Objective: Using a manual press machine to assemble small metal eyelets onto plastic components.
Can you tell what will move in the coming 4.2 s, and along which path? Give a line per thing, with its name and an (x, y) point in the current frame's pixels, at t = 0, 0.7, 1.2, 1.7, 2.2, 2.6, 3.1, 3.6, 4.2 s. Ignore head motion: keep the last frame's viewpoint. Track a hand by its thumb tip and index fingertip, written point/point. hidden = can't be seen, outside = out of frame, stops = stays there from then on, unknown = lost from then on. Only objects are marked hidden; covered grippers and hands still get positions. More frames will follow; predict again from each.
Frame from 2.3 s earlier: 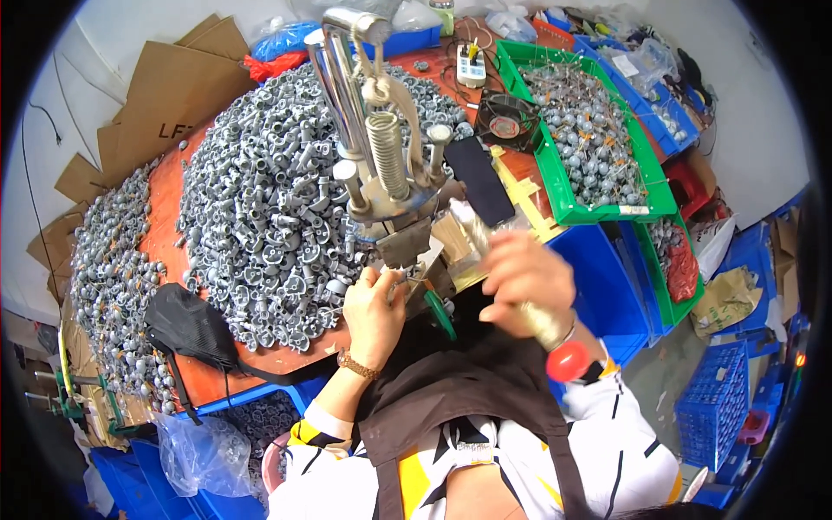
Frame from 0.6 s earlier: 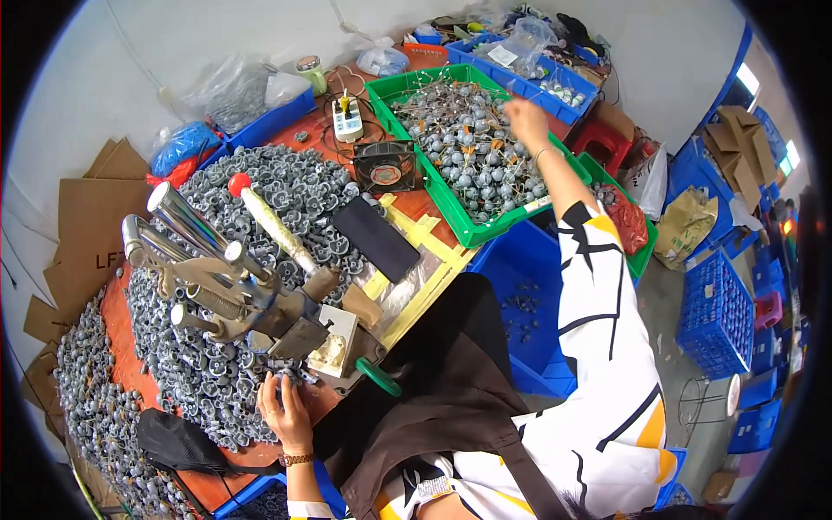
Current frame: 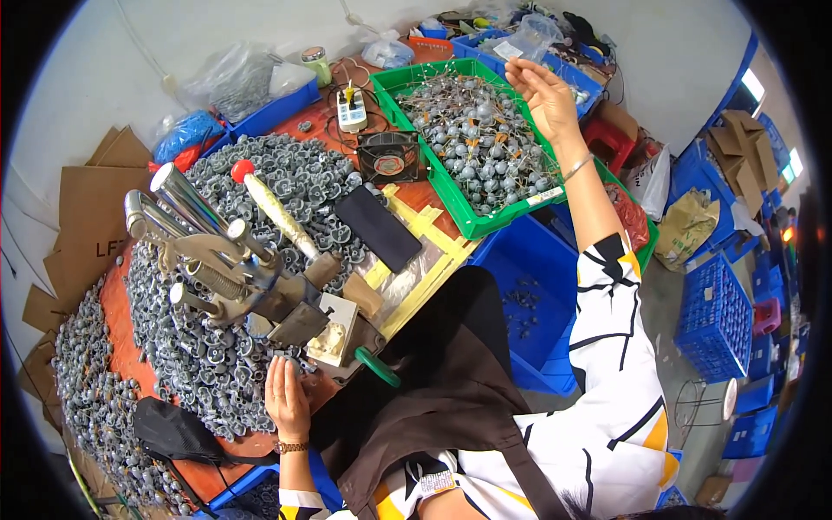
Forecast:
grey ball with metal rods: (510, 86) (428, 316) (414, 332) (400, 350) (407, 365) (349, 369) (350, 371) (353, 369) (343, 370)
grey plastic half shell: (289, 357) (295, 348) (312, 345) (320, 343) stops
left hand: (293, 376)/(289, 360) (306, 354)/(303, 348) (347, 346)/(332, 338) (347, 342)/(324, 333) (309, 335)/(311, 321) (299, 366)/(312, 343) (323, 366)/(313, 350) (313, 367)/(304, 358) (337, 379)/(338, 358)
right hand: (529, 73)/(520, 62) (450, 321)/(446, 322) (441, 330)/(432, 329) (424, 331)/(424, 325) (414, 349)/(417, 347) (357, 371)/(375, 376) (354, 375)/(374, 380) (360, 380)/(377, 377) (354, 376)/(355, 370)

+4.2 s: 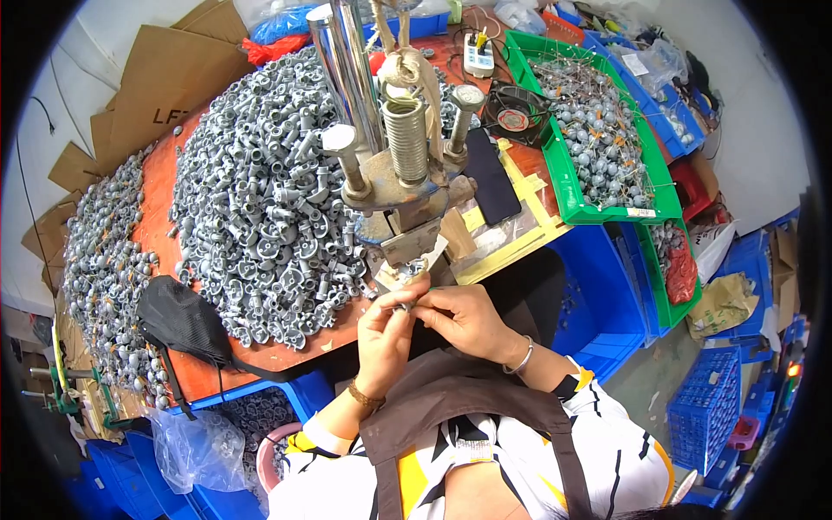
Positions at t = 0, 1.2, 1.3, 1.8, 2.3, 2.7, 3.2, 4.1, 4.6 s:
press lever with red knob: (382, 88) hidden hidden (434, 103) (551, 247) (386, 91) stops
grey ball with metal rods: (411, 305) (416, 275) (417, 275) (454, 299) (449, 300) (415, 284) (595, 315) hidden hidden
grey plastic half shell: (410, 270) (410, 270) (410, 270) (408, 276) (406, 280) (405, 283) (587, 298) hidden hidden
grey plastic half shell: (404, 305) (406, 270) (407, 270) (410, 265) (402, 270) (405, 279) (588, 297) hidden hidden
left hand: (405, 313)/(414, 291) (406, 284)/(397, 270) (409, 281)/(396, 267) (412, 277)/(400, 267) (408, 283)/(397, 269) (341, 238)/(347, 214) (348, 240)/(346, 224) (405, 279)/(389, 260) (400, 277)/(386, 262)
right hand: (421, 316)/(423, 310) (421, 281)/(424, 271) (421, 282)/(427, 276) (438, 92)/(414, 81) (531, 240)/(553, 231) (433, 286)/(434, 278) (613, 263)/(615, 265) (613, 147)/(612, 151) (585, 126)/(595, 133)

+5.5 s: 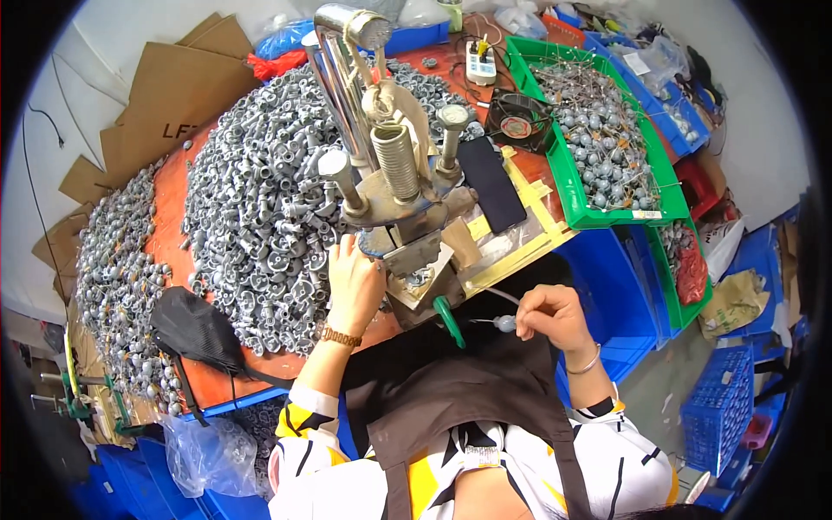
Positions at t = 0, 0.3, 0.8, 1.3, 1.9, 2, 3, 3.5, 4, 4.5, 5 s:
press lever with red knob: (385, 108) (385, 108) (385, 108) (385, 108) (385, 108) (385, 108) (385, 108) (385, 108) (521, 317) (458, 204) (404, 124)
grey ball with metal rods: (507, 322) (490, 307) (432, 310) (426, 308) (434, 305) (425, 307) (425, 282) (455, 306) (458, 300) (436, 291) (600, 308)
grey plastic half shell: (420, 278) (420, 278) (420, 278) (420, 278) (420, 278) (420, 278) (420, 278) (416, 280) (413, 281) (410, 282) (608, 293)
grey plastic half shell: hidden hidden (385, 284) (405, 299) (434, 305) (424, 307) (415, 279) (415, 276) (418, 276) (410, 278) (607, 290)
left hand: (377, 267)/(380, 252) (373, 245)/(379, 225) (387, 293)/(382, 272) (409, 309)/(403, 286) (395, 313)/(398, 298) (409, 316)/(420, 303) (412, 293)/(404, 281) (412, 289)/(407, 278) (416, 288)/(409, 280) (353, 292)/(346, 279) (324, 267)/(308, 256)
right hand: (526, 312)/(527, 314) (505, 317)/(499, 319) (443, 315)/(450, 320) (436, 313)/(446, 318) (445, 287)/(435, 286) (434, 303)/(421, 295) (425, 291)/(426, 272) (458, 178)/(449, 165) (486, 326)/(507, 306) (441, 295)/(449, 285) (611, 302)/(616, 299)

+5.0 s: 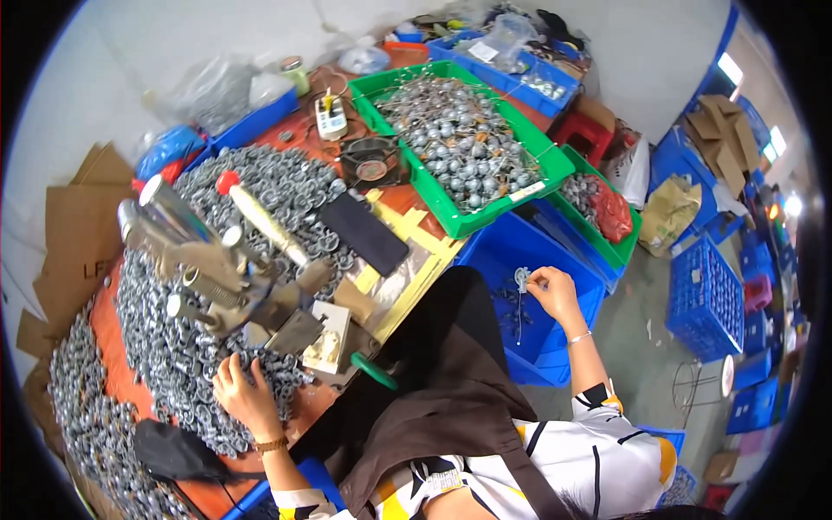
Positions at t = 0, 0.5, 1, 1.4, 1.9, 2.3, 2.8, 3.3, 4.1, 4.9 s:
grey ball with metal rods: hidden hidden (473, 51) (481, 110) (434, 314) (396, 357) (339, 368) (332, 372) (349, 348) (342, 345)
grey plastic half shell: hidden (225, 358) (256, 354) (284, 350) (320, 343) stops
grey plastic half shell: hidden hidden hidden hidden hidden hidden (305, 366) (325, 369) hidden (328, 345)
left hand: (253, 362)/(237, 357) (230, 369)/(220, 355) (285, 354)/(273, 347) (307, 348)/(296, 340) (332, 356)/(325, 338) (277, 346)/(266, 332) (306, 374)/(291, 355) (320, 378)/(320, 364) (302, 390)/(283, 374) (328, 357)/(318, 349)
right hand: (530, 284)/(534, 279) (465, 162)/(472, 159) (477, 51)/(466, 58) (507, 108)/(486, 100) (458, 281)/(448, 293) (400, 359)/(409, 366) (345, 371)/(367, 373) (341, 380)/(353, 378) (355, 358)/(351, 351) (342, 350)/(333, 329)

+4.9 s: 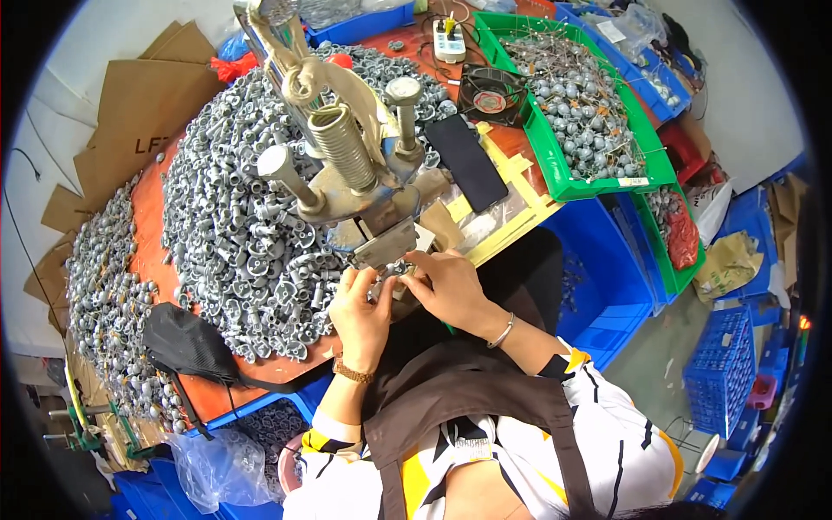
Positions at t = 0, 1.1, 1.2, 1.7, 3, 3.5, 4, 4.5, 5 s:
grey ball with metal rods: (408, 272) (429, 289) (416, 279) (589, 257) hidden hidden hidden hidden hidden
grey ball with metal rods: hidden hidden hidden hidden (593, 130) (491, 288) (429, 304) (406, 293) (403, 301)
grey plastic half shell: (397, 270) (397, 270) (398, 273) (589, 254) hidden hidden hidden hidden hidden
grey plastic half shell: (395, 268) (394, 269) (397, 271) (591, 252) hidden hidden hidden hidden hidden
grey plastic half shell: hidden hidden hidden hidden hidden hidden (304, 263) (347, 260) (378, 298)
left hand: (389, 281)/(381, 270) (317, 295)/(304, 272) (297, 304)/(284, 270) (340, 295)/(328, 273) (314, 243)/(290, 235) (296, 221)/(277, 213) (314, 267)/(311, 257) (357, 283)/(352, 268) (373, 303)/(354, 269)
right hand: (407, 278)/(405, 252) (445, 264)/(455, 238) (413, 286)/(419, 274) (605, 248)/(608, 253) (597, 117)/(590, 110) (527, 299)/(521, 295) (446, 308)/(438, 301) (417, 298)/(427, 299) (418, 301)/(426, 300)

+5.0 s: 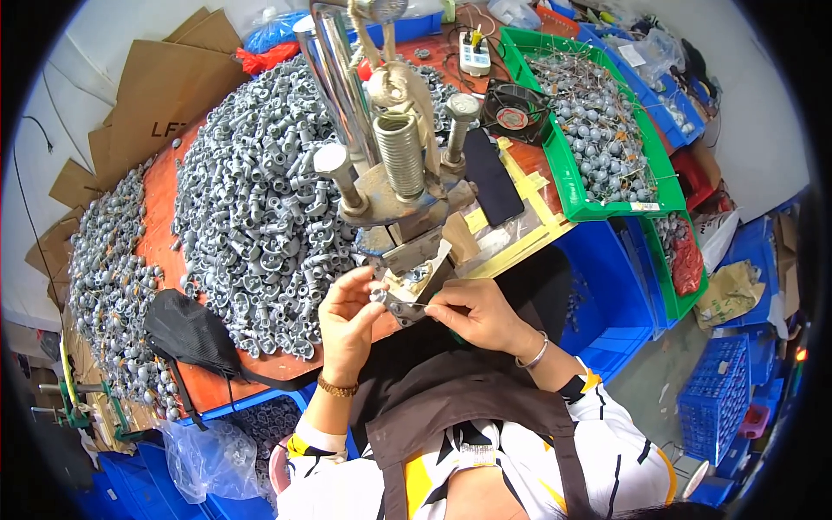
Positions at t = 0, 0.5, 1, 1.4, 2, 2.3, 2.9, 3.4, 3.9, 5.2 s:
press lever with red knob: (396, 105) (396, 105) (396, 105) (396, 105) (396, 105) (410, 77) (467, 173) (409, 113) stops
grey ball with metal rods: (419, 308) (438, 289) (420, 283) (409, 279) (417, 295) (427, 296) (417, 302) (469, 313) (607, 288) hidden
grey plastic half shell: (415, 274) (415, 274) (415, 274) (415, 274) (415, 274) (422, 276) (434, 280) (443, 282) (608, 287) hidden
grey plastic half shell: (394, 303) (436, 289) (408, 285) (396, 282) (389, 271) (398, 277) (392, 277) (451, 281) (607, 285) hidden
left hand: (388, 307)/(372, 273) (371, 314)/(382, 298) (412, 304)/(404, 284) (401, 288)/(395, 274) (389, 287)/(386, 273) (404, 285)/(397, 272) (393, 297)/(380, 278) (422, 326)/(424, 313) (418, 324)/(420, 310) (294, 253)/(280, 235)
right hand: (433, 309)/(441, 308) (447, 279)/(443, 280) (422, 294)/(423, 282) (420, 287)/(426, 283) (437, 152)/(429, 167) (396, 42)/(382, 52) (513, 207)/(533, 181) (466, 300)/(470, 294) (626, 277)/(627, 277) (669, 110)/(659, 105)

